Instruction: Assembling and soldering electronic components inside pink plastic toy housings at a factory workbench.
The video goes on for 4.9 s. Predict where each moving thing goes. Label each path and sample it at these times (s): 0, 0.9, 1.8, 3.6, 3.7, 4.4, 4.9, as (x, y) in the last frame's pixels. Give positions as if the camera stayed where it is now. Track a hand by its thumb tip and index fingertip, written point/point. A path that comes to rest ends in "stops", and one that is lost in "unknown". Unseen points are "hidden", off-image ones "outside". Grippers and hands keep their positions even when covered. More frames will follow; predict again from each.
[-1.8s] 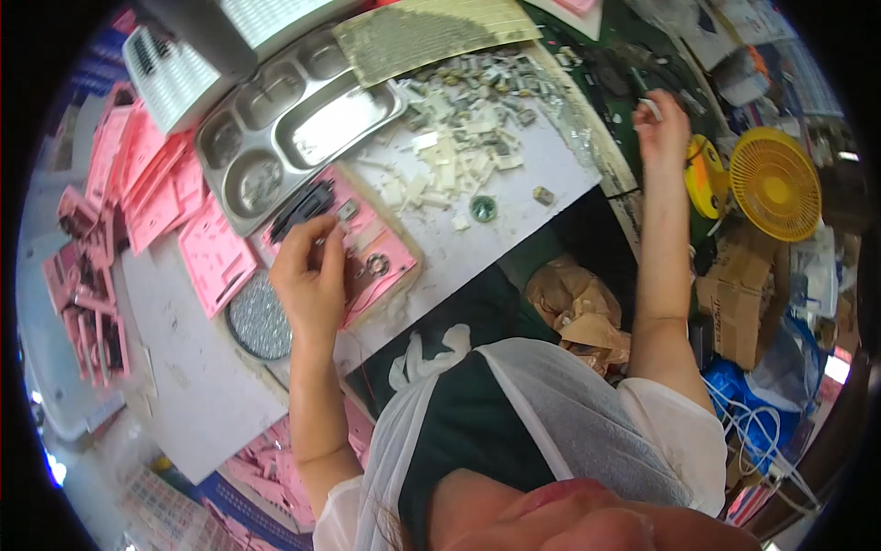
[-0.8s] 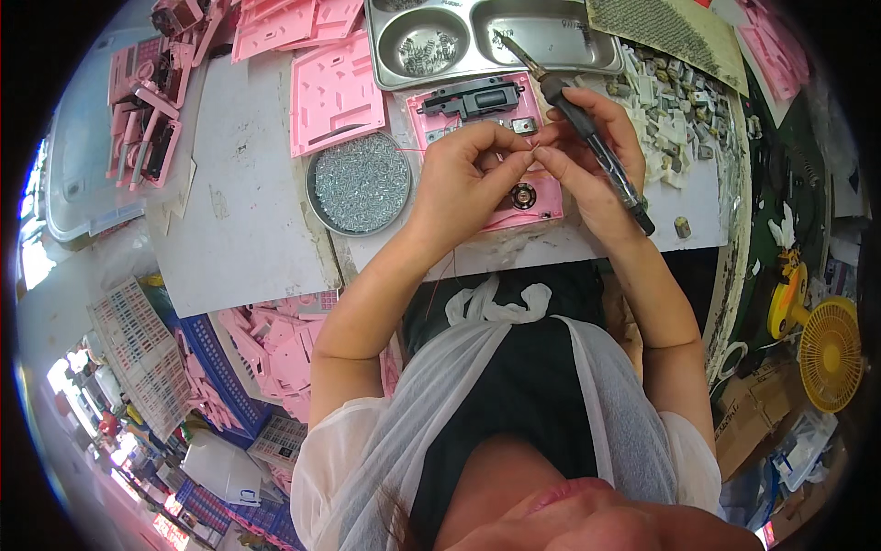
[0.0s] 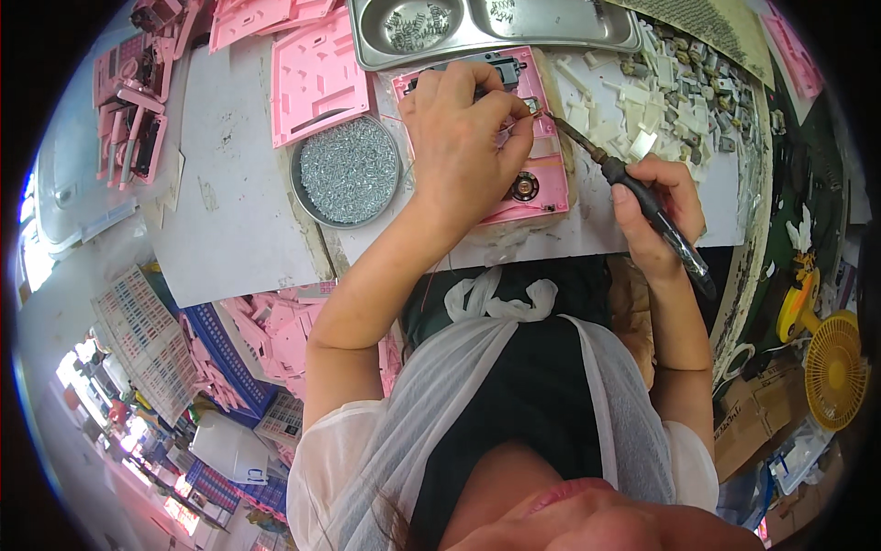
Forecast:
soldering iron: (633, 189) (637, 182) (627, 170) (581, 105) (571, 99) (565, 85) (615, 145)
left hand: (523, 124)/(518, 111) (524, 121)/(519, 108) (522, 112)/(519, 102) (495, 110)/(485, 105) (495, 111)/(486, 106) (495, 115)/(492, 109) (482, 111)/(466, 107)
right hand: (613, 193)/(630, 167) (617, 186)/(633, 160) (604, 173)/(620, 147) (553, 118)/(564, 73) (543, 115)/(552, 66) (514, 97)/(523, 41) (584, 149)/(597, 110)

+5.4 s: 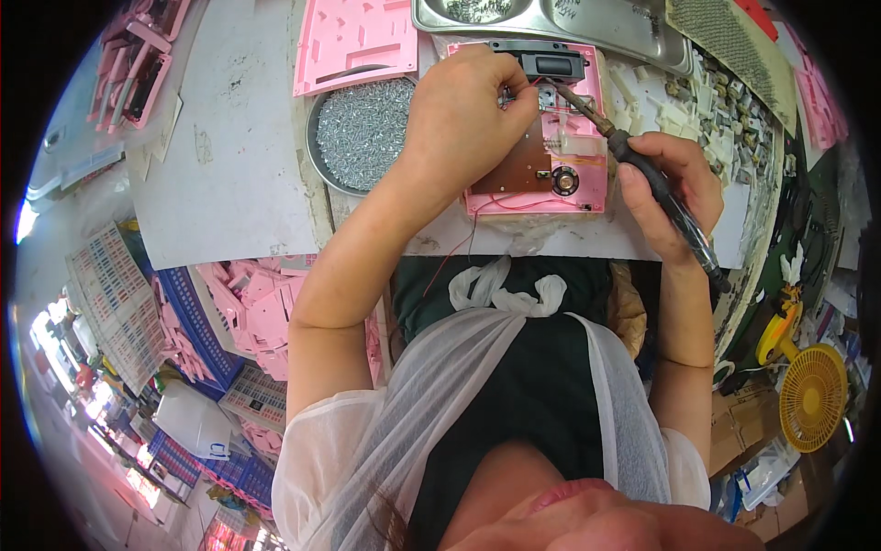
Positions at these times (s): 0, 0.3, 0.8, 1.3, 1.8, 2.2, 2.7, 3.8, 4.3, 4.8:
soldering iron: (643, 169) (640, 167) (647, 168) (641, 160) (656, 170) (671, 179) (717, 205) (659, 237) (657, 236) (691, 242)
left hand: (530, 95)/(513, 94) (530, 96)/(513, 95) (531, 95)/(513, 93) (532, 94)/(513, 93) (532, 91)/(515, 93) (530, 90)/(514, 88) (581, 160)/(581, 145) (554, 162)/(552, 154) stops
right hand: (620, 172)/(631, 138) (615, 166)/(626, 135) (625, 166)/(634, 138) (614, 156)/(621, 126) (634, 169)/(642, 138) (654, 181)/(666, 153) (699, 205)/(725, 183) (644, 239)/(650, 216) (640, 240)/(647, 214) (675, 245)/(685, 217)

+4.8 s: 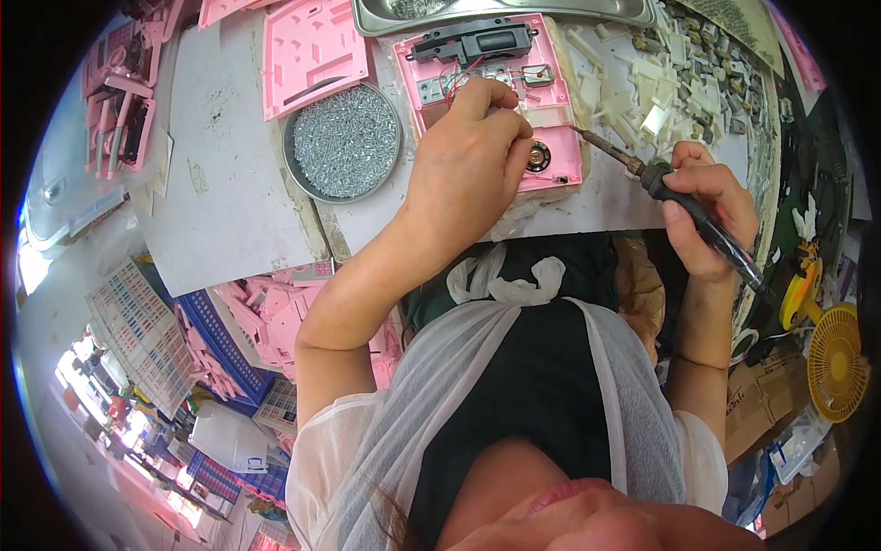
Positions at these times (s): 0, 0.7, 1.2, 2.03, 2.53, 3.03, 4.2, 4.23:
soldering iron: (681, 201) (668, 201) (649, 201) (829, 258) (842, 215) hidden hidden hidden
left hand: (524, 143)/(523, 133) (527, 143)/(533, 130) (527, 142)/(530, 133) (517, 147)/(524, 139) (524, 168)/(533, 149) (513, 152)/(525, 133) (512, 100)/(540, 79) (513, 101)/(542, 79)
right hand: (664, 207)/(669, 175) (653, 207)/(658, 176) (632, 210)/(634, 179) (834, 268)/(837, 261) (847, 208)/(842, 205) (575, 172)/(574, 148) (562, 74)/(573, 75) (561, 74)/(574, 74)

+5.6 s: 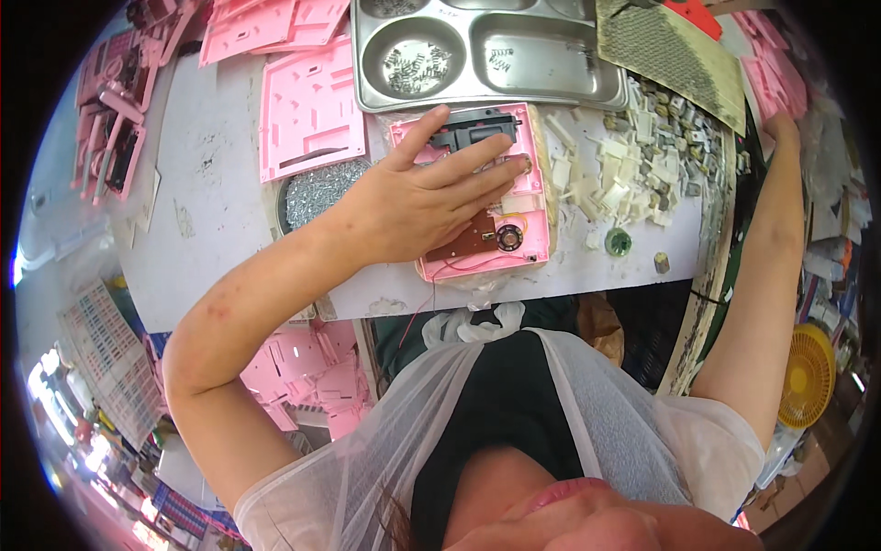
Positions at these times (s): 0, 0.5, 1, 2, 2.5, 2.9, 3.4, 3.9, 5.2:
pink plastic back cover: hidden hidden (848, 200) (480, 190) (468, 201) (474, 194) stops
gray electric screwdriver: hidden hidden hidden hidden hidden hidden (706, 352) (666, 401) (695, 376)
left hand: (460, 217)/(512, 181) (454, 222)/(501, 175) (477, 231)/(490, 147) (460, 235)/(410, 172) (408, 231)/(384, 191) (361, 175)/(346, 181) (474, 263)/(475, 262) (510, 274)/(499, 271) (532, 259)/(528, 262)

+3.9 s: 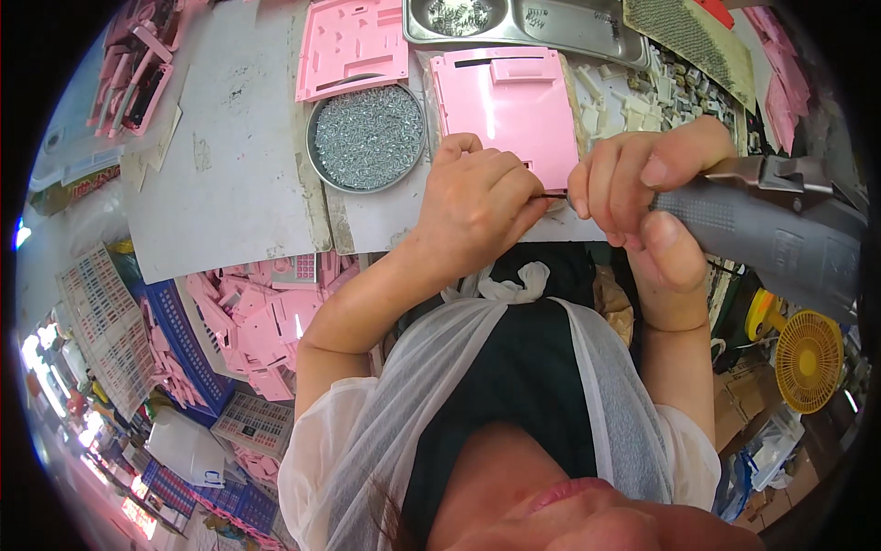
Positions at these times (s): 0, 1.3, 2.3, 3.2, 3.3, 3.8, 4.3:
gray electric screwdriver: (736, 227) (748, 231) (745, 104) (736, 85) (727, 44) (681, 23) (648, 16)
left hand: (541, 203)/(532, 194) (561, 190)/(559, 188) (353, 113)/(346, 122) (515, 122)/(504, 120) (511, 115)/(491, 116) (510, 115)/(495, 112) (499, 115)/(502, 103)
right hand: (659, 226)/(660, 157) (707, 252)/(698, 183) (690, 100)/(673, 49) (667, 76)/(663, 32) (664, 30)/outside (597, 12)/(598, 5) (608, 44)/outside

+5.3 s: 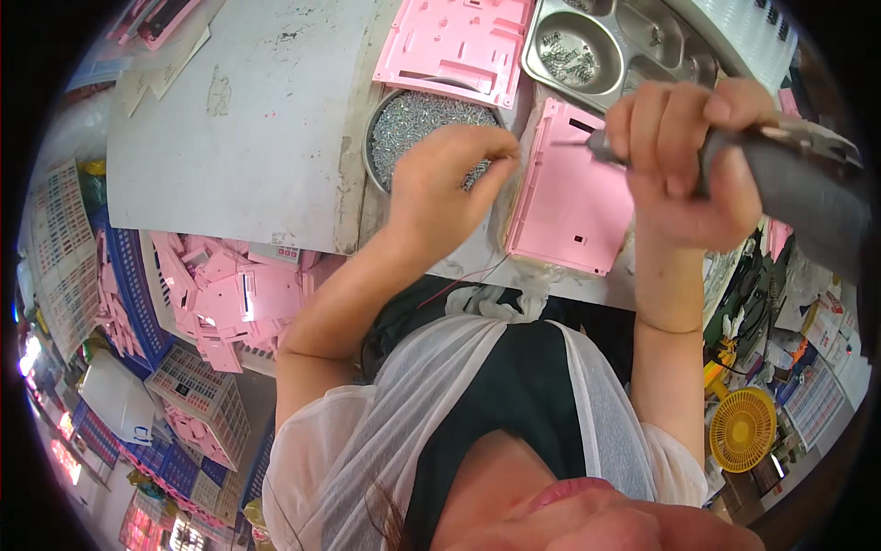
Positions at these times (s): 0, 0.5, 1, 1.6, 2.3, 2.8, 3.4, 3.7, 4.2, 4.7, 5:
pink toy housing with electronics: (573, 190) (573, 190) (573, 190) (573, 190) (580, 180) (173, 248) hidden hidden hidden hidden hidden
pink plastic back cover: (575, 187) (575, 187) (575, 187) (575, 187) (584, 173) (172, 246) hidden hidden hidden hidden hidden
gray electric screwdriver: (754, 172) (747, 215) (690, 163) (728, 295) (642, 325) (757, 368) (807, 291) (811, 281) hidden hidden hidden
pink toy housing with electronics: hidden hidden hidden hidden hidden hidden hidden hidden (582, 213) (588, 195) (594, 202)
left hand: (502, 161)/(504, 147) (519, 183)/(520, 163) (489, 151)/(481, 150) (530, 208)/(531, 207) (604, 152)/(617, 126) (169, 279)/(168, 272) outside unknown
right hand: (705, 142)/(689, 88) (686, 204)/(671, 152) (584, 158)/(589, 133) (662, 281)/(665, 225) (530, 299)/(559, 285) (770, 424)/(785, 378) (776, 302)/(769, 230) (791, 285)/(797, 217) (645, 170)/(570, 130) (624, 182)/(638, 159) (638, 207)/(642, 185)

